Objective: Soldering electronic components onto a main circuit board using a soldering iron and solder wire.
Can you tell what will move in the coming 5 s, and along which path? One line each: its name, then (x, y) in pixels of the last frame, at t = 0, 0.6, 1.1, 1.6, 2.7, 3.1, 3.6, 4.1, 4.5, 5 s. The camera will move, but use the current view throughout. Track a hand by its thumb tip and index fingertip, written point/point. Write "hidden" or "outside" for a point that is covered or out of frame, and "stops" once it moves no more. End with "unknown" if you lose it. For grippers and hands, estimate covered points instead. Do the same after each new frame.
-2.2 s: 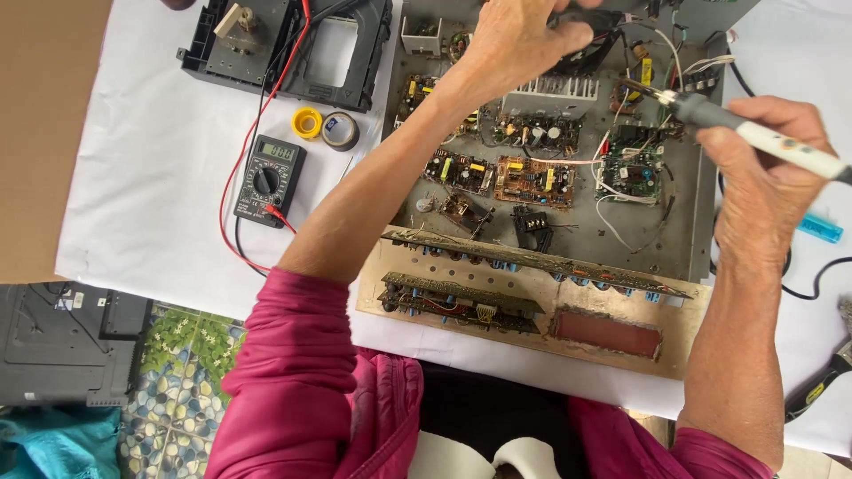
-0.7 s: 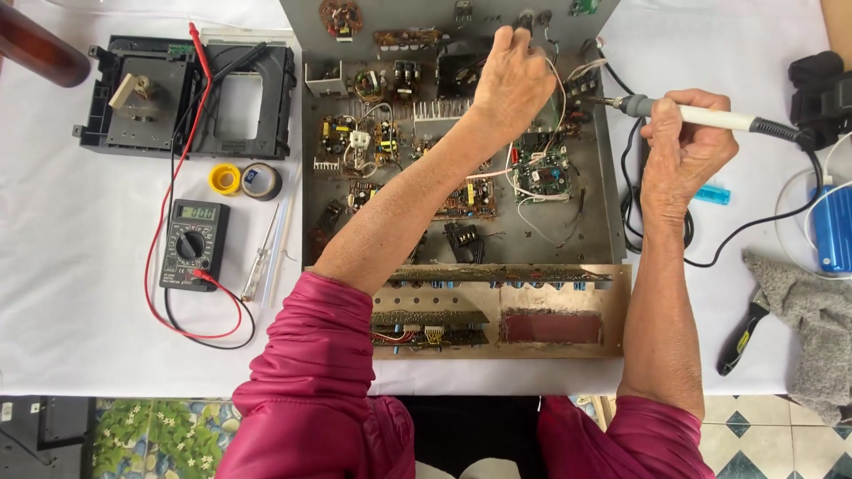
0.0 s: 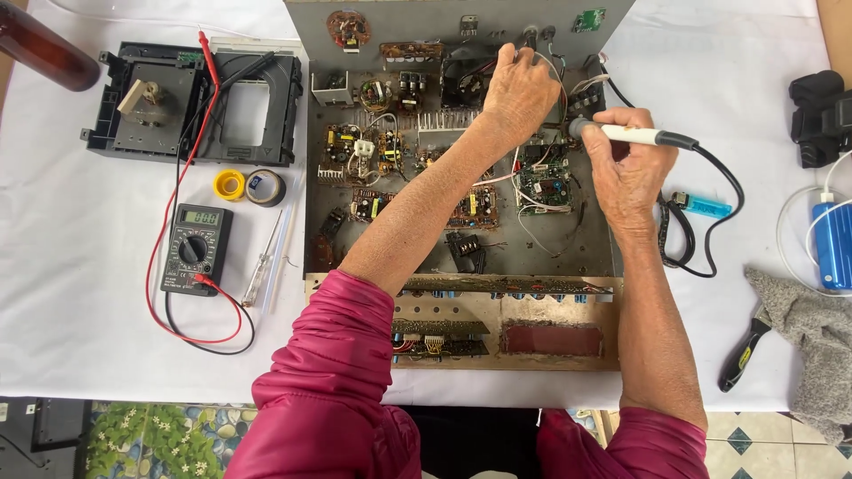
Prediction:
white and grey soldering iron: (626, 134) (601, 131) (605, 127) (622, 126) (617, 125) (618, 123) (618, 116) (625, 127) (632, 134) (623, 140)
left hand: (523, 117)/(539, 107) (523, 114)/(536, 111) (529, 113)/(529, 116) (531, 113)/(523, 113) (522, 116)/(525, 116) (520, 120)/(523, 119) (523, 120)/(527, 117) (521, 121)/(529, 109) stops
right hand: (590, 125)/(598, 124) (571, 123)/(578, 121) (574, 117)/(582, 117) (587, 110)/(596, 114) (582, 113)/(595, 114) (580, 111)/(594, 114) (582, 102)/(593, 111) (588, 109)/(595, 116) (594, 117)/(601, 121) (588, 127)/(596, 129)

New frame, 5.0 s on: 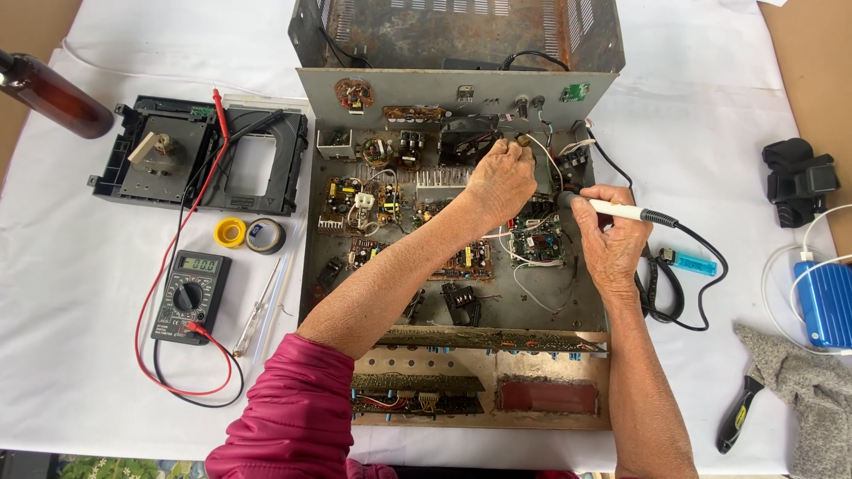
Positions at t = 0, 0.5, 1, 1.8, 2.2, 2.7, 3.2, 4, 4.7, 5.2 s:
white and grey soldering iron: (610, 208) (605, 212) (653, 189) (703, 150) (677, 130) (672, 126) (668, 120) (666, 126) (671, 129) (675, 128)
left hand: (511, 184)/(523, 169) (514, 187)/(520, 175) (511, 211)/(516, 204) (483, 260)/(496, 238) (471, 267)/(477, 244) (440, 358)/(464, 308) (330, 325)/(321, 299) (320, 335)/(324, 297) (326, 336)/(349, 311) (326, 336)/(350, 312)
right hand: (577, 194)/(584, 195) (574, 198)/(577, 194) (618, 176)/(615, 175) (703, 128)/(683, 126) (651, 114)/(653, 110) (646, 109)/(644, 110) (639, 105)/(638, 106) (644, 105)/(637, 109) (655, 111)/(646, 114) (659, 111)/(648, 112)

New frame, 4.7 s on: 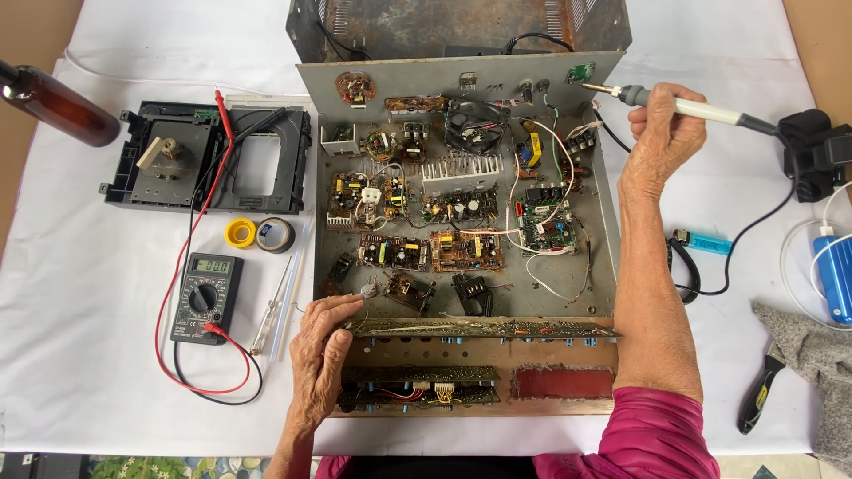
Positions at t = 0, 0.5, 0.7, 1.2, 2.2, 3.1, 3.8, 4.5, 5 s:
white and grey soldering iron: (684, 106) (688, 105) (686, 105) (688, 109) (684, 121) (683, 121) (675, 125) (666, 136) (673, 136)
right hand: (667, 88)/(656, 92) (671, 88)/(659, 90) (668, 88)/(658, 91) (672, 89)/(661, 95) (671, 100)/(662, 104) (673, 99)/(662, 105) (663, 101)/(655, 106) (671, 105)/(639, 110) (678, 108)/(650, 106)

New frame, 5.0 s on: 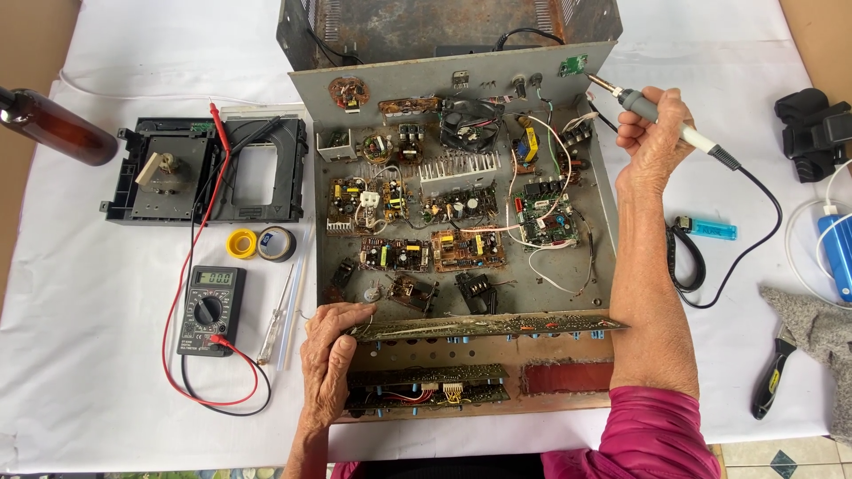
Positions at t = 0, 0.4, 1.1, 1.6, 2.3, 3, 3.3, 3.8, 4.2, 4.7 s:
white and grey soldering iron: (670, 122) (658, 123) (657, 122) (661, 124) (657, 123) (656, 122) (651, 122) (640, 119) (640, 120) (649, 118)
right hand: (673, 94)/(645, 94) (659, 93)/(632, 93) (661, 95)/(633, 95) (663, 95)/(636, 96) (660, 93)/(631, 95) (660, 91)/(633, 97) (650, 89)/(630, 96) (612, 82)/(610, 84) (608, 95)/(613, 84) (617, 92)/(622, 85)

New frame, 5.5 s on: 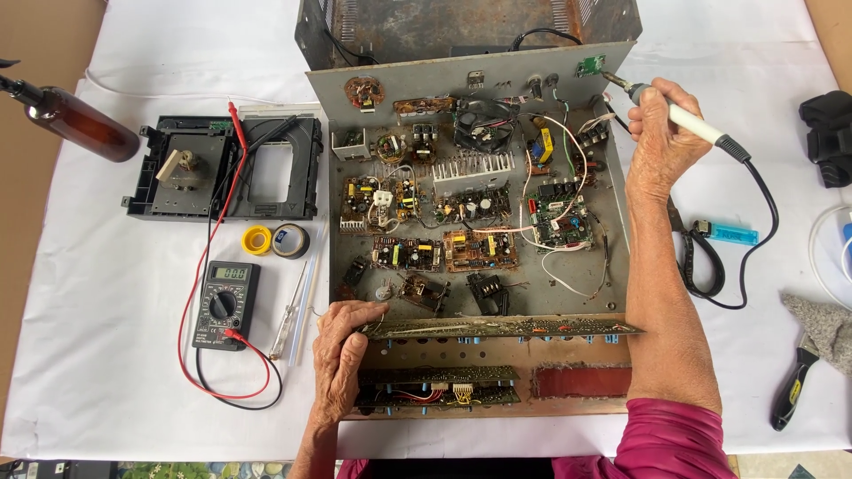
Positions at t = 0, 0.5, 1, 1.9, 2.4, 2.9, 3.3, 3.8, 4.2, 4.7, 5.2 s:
white and grey soldering iron: (680, 116) (678, 117) (675, 117) (671, 122) (661, 123) (654, 123) (656, 123) (654, 126) (709, 141) (696, 227) (675, 226)
right hand: (652, 91)/(655, 83) (649, 92)/(650, 84) (645, 92)/(647, 84) (640, 95)/(645, 88) (631, 98)/(637, 89) (626, 99)/(631, 89) (627, 100)/(632, 90) (626, 106)/(629, 95) (669, 124)/(673, 111) (651, 225)/(649, 215) (630, 217)/(633, 204)

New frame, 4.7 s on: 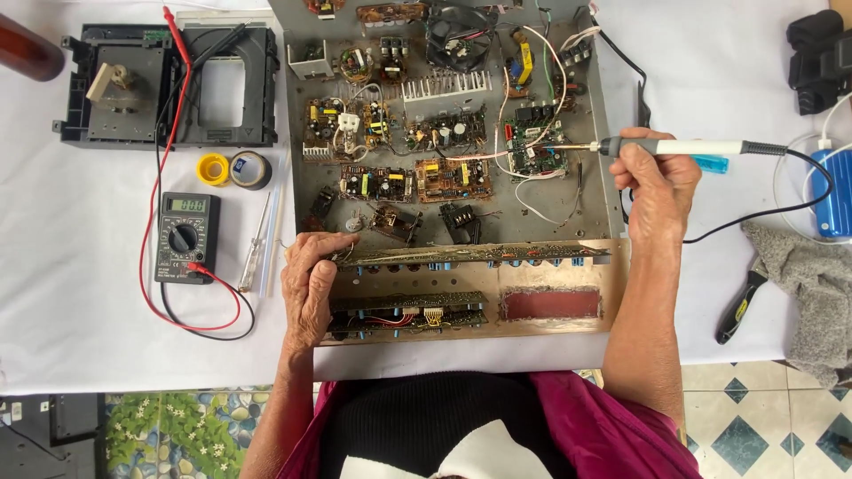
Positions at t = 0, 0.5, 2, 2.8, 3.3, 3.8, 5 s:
white and grey soldering iron: (671, 146) (651, 145) (640, 214) (639, 191) (626, 173) (613, 168) (609, 160)
left hand: (326, 264)/(355, 243) (322, 264)/(352, 243) (339, 294)/(298, 250) (338, 264)/(329, 258) stops
right hand: (627, 145)/(626, 135) (606, 136)/(611, 123) (618, 203)/(617, 185) (603, 180)/(607, 164) (587, 165)/(585, 150) (571, 163)/(570, 146) (567, 161)/(566, 145)

